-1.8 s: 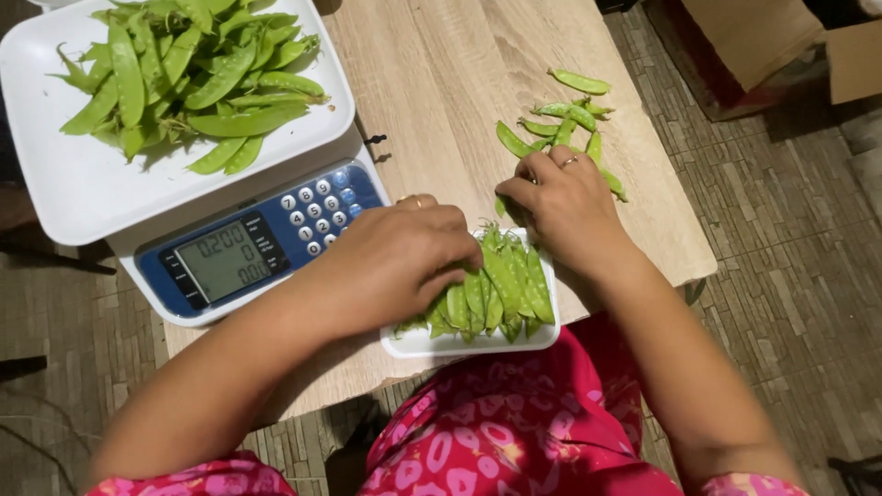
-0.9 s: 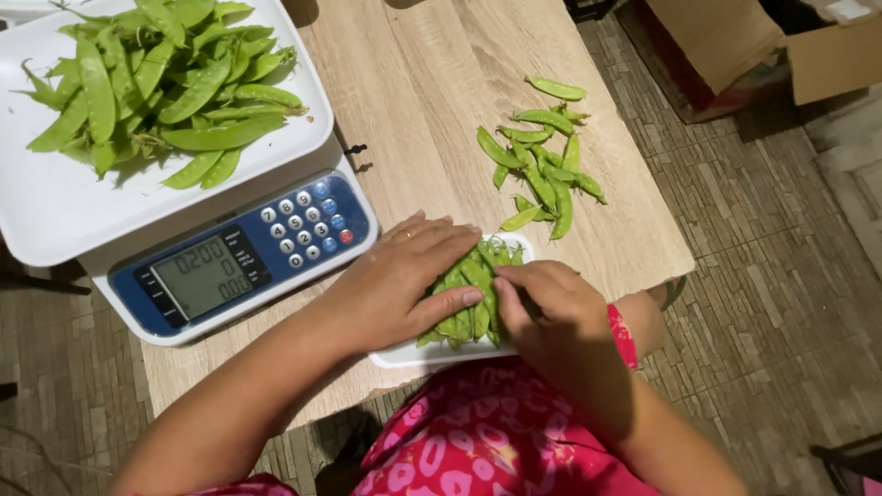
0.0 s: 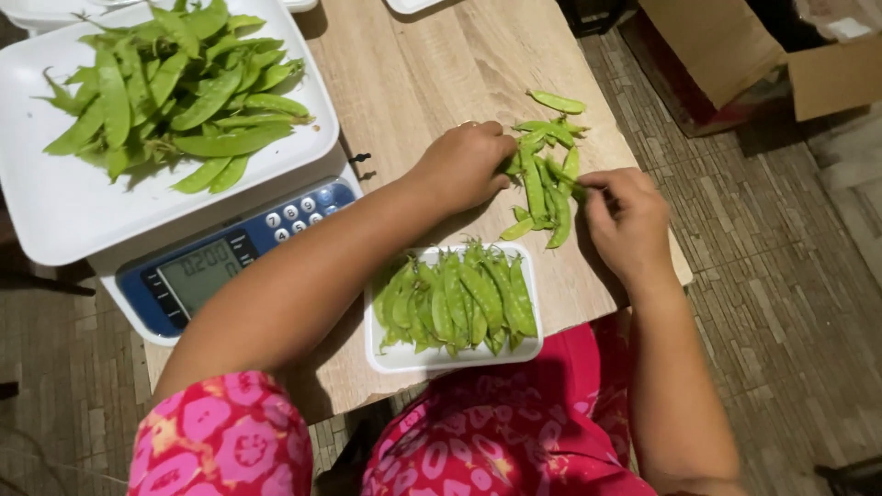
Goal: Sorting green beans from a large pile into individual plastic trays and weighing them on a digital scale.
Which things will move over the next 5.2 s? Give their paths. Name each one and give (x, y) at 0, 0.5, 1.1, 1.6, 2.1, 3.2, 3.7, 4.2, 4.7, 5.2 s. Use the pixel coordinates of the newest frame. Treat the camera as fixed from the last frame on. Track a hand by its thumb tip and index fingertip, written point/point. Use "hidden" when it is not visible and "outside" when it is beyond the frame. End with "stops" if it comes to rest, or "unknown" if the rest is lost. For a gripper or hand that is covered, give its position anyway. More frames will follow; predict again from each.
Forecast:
green pea pod: hidden hidden hidden hidden hidden hidden (576, 197) (423, 311) (431, 304) hidden
curved green pea pod: (560, 219) (560, 219) (560, 219) (554, 208) (549, 197) (414, 315) hidden hidden hidden hidden
green pea pod: (511, 163) (444, 181) (379, 310) hidden hidden hidden hidden hidden hidden hidden
green pea pod: (565, 179) (557, 200) (381, 294) hidden hidden hidden hidden hidden hidden hidden
left hand: (505, 185)/(505, 164) (444, 166)/(463, 140) (376, 302)/(380, 273) (365, 296)/(369, 277) (399, 367)/(397, 292) (413, 357)/(398, 262) (399, 373)/(402, 257) (420, 357)/(396, 253) (422, 357)/(399, 252) (429, 368)/(393, 248)
right hand: (593, 190)/(580, 180) (599, 192)/(617, 174) (409, 285)/(396, 264) (530, 168)/(534, 150) (539, 154)/(550, 151) (475, 232)/(482, 230) (579, 202)/(582, 180) (426, 342)/(421, 325) (465, 334)/(479, 338) (389, 317)/(414, 307)

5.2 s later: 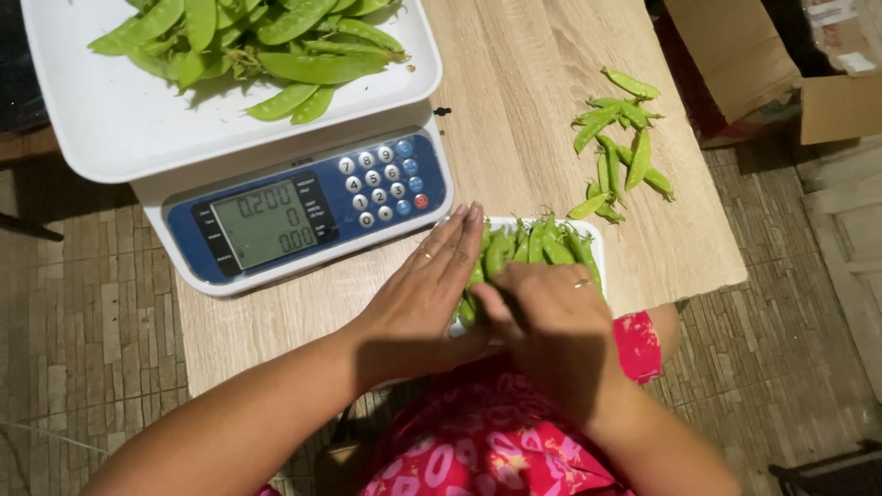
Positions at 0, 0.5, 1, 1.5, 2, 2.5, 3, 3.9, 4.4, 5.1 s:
long green pea pod: (611, 165) (611, 165) (611, 165) (611, 165) (611, 165) (611, 165) (611, 165) (611, 165) (617, 155) (608, 255)
short green pea pod: hidden hidden hidden hidden (605, 194) (605, 194) (598, 193) (494, 272) hidden hidden
short pale pea pod: (587, 207) (587, 207) (587, 207) (587, 207) (588, 214) (557, 280) (551, 278) hidden hidden hidden
broad green pea pod: (638, 158) (641, 151) (571, 263) hidden hidden hidden hidden hidden hidden hidden
left hand: (509, 343)/(478, 213) (521, 336)/(484, 214) (527, 334)/(490, 215) (525, 354)/(487, 216) (505, 338)/(491, 211) (505, 342)/(492, 211) (502, 350)/(490, 212) (507, 344)/(490, 211) (510, 350)/(495, 211) (502, 346)/(496, 214)
right hand: (476, 285)/(502, 277) (640, 156)/(662, 144) (583, 271)/(596, 238) (622, 207)/(624, 188) (611, 219)/(604, 213) (565, 285)/(563, 274) (603, 218)/(604, 192) (517, 308)/(499, 285) (621, 180)/(628, 168) (613, 241)/(613, 223)

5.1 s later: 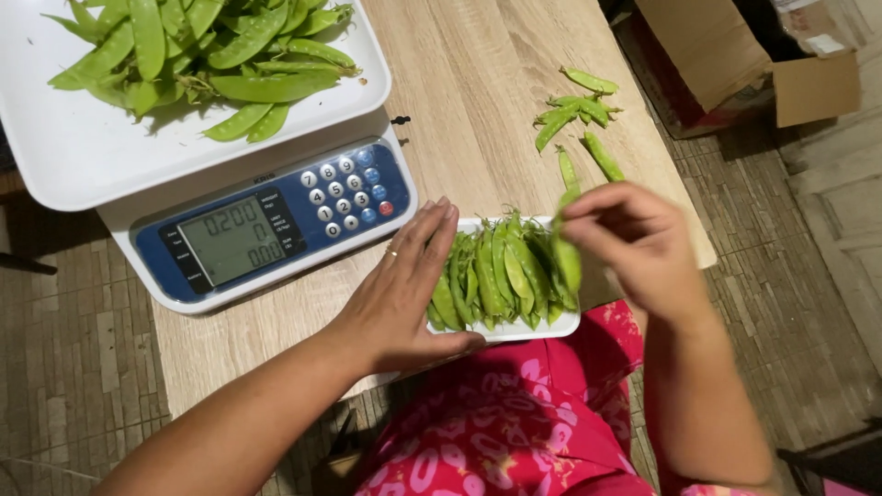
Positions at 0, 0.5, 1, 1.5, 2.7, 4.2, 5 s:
green pea pod: (553, 130) (553, 130) (553, 130) (553, 130) (553, 130) (584, 175) (463, 287)
long green pea pod: (604, 157) (604, 157) (606, 158) (534, 301) hidden hidden hidden
long green pea pod: (565, 248) (497, 270) hidden hidden hidden hidden hidden
left hand: (475, 345)/(456, 216) (475, 347)/(456, 219) (473, 345)/(454, 218) (477, 345)/(455, 216) (478, 350)/(455, 216) (481, 352)/(455, 217) (470, 352)/(438, 212)
right hand: (568, 234)/(566, 217) (490, 267)/(499, 247) (625, 174)/(618, 160) (549, 273)/(526, 285) (566, 190)/(572, 166) (588, 184)/(585, 173) (467, 294)/(468, 280)

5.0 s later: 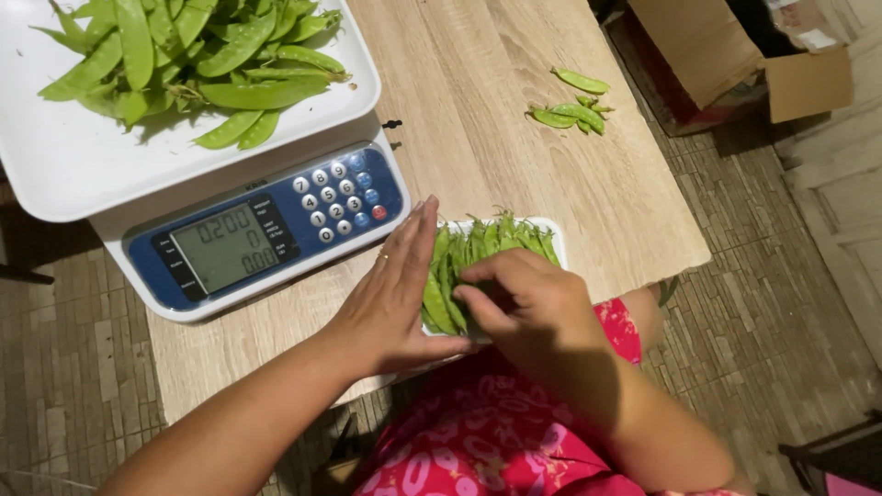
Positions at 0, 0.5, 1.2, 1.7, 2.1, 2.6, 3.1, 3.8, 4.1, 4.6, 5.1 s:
small curved pea pod: hidden hidden hidden (601, 138) (601, 138) (601, 138) (601, 138) (506, 261) (478, 274) stops
green pea pod: (553, 118) (553, 118) (575, 159) (575, 161) (575, 161) (572, 172) (544, 264) hidden hidden hidden hidden
green pea pod: (580, 114) (568, 110) (602, 137) (585, 238) hidden hidden hidden hidden hidden hidden hidden
right hand: (462, 293)/(463, 280) (574, 127)/(566, 99) (595, 153)/(601, 138) (585, 255)/(594, 236) (519, 221)/(518, 212) (575, 178)/(572, 167) (548, 239)/(553, 223) (528, 275)/(523, 264) (488, 283)/(484, 272) (594, 120)/(596, 98) (606, 121)/(610, 118)

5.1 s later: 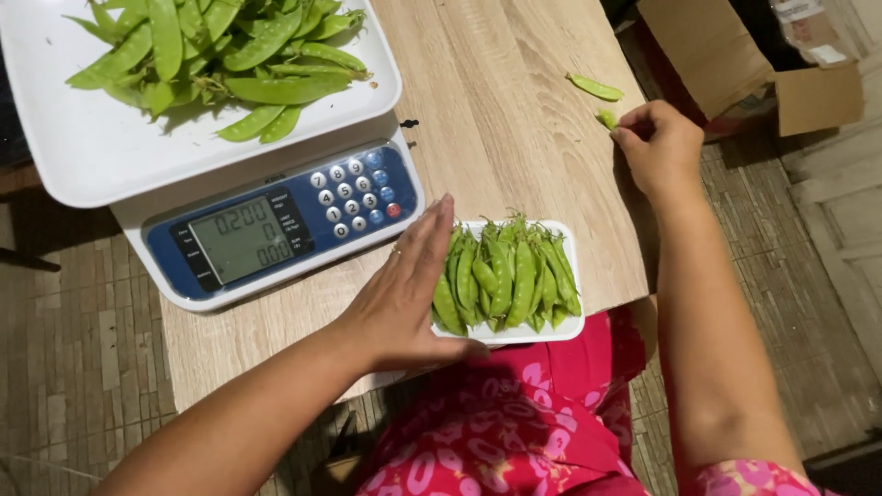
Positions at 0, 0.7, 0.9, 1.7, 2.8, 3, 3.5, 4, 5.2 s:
pale green pea pod: (595, 87) (595, 87) (595, 87) (598, 89) (474, 261) (477, 259) (471, 272) hidden hidden
small green pea pod: (608, 120) (504, 314) (485, 319) hidden hidden hidden hidden hidden hidden
left hand: (468, 353)/(450, 210) (484, 357)/(456, 215) (485, 360)/(455, 214) (487, 358)/(454, 210) (477, 357)/(439, 201) (480, 360)/(442, 203) (476, 372)/(439, 206) (467, 378)/(437, 227) (438, 352)/(425, 325)
right hand: (619, 131)/(623, 128) (522, 310)/(500, 313) (496, 316)/(485, 310) (600, 107)/(604, 72) (470, 294)/(473, 277) (470, 300)/(473, 276) (580, 309)/(580, 291) (653, 395)/(652, 380) (578, 69)/(580, 39)

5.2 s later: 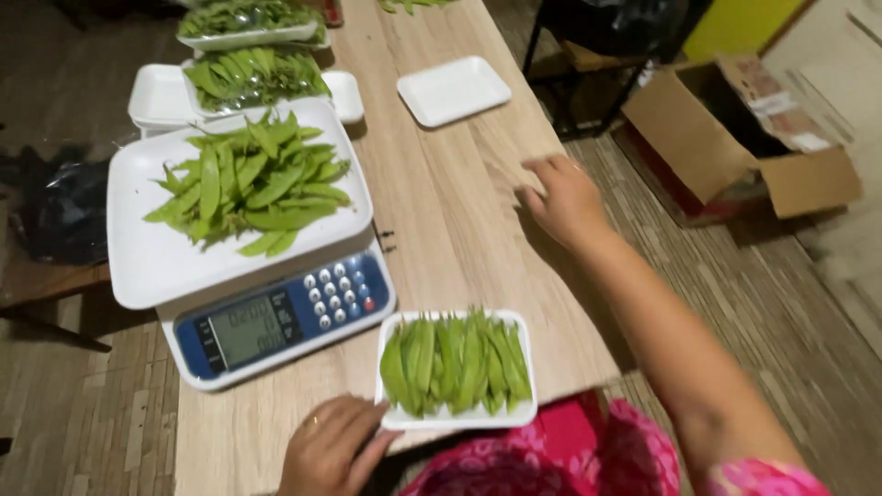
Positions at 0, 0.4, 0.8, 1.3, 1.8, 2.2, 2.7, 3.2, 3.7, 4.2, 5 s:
white foam tray of pea pods: (456, 369) (458, 369) (469, 318) (496, 297) (511, 227) (500, 165) (492, 152) stops
empty white foam tray: (453, 91) (451, 85) (519, 77) (739, 178) (801, 370) (783, 386) (547, 351) (540, 338) (631, 352) (636, 347) (583, 366)
handful of green pea pods: (241, 176) (241, 176) (241, 176) (241, 176) (241, 176) (241, 176) (241, 176) (251, 174) (262, 162) (175, 111) (489, 240)
left hand: (397, 432)/(386, 406) (396, 412)/(384, 416) (448, 400)/(433, 387) (478, 371)/(465, 359) (499, 291)/(479, 291) (490, 217)/(472, 216) (449, 221)/(463, 217) (310, 202)/(240, 127) (268, 176)/(241, 132) (186, 140)/(175, 89) (482, 260)/(504, 218)
right hand: (524, 188)/(525, 166) (474, 136)/(459, 128) (535, 152)/(520, 126) (693, 276)/(704, 254) (736, 445)/(760, 416) (719, 467)/(744, 428) (553, 424)/(554, 406) (538, 409)/(534, 391) (629, 414)/(626, 411) (627, 414)/(627, 402) (571, 442)/(571, 426)

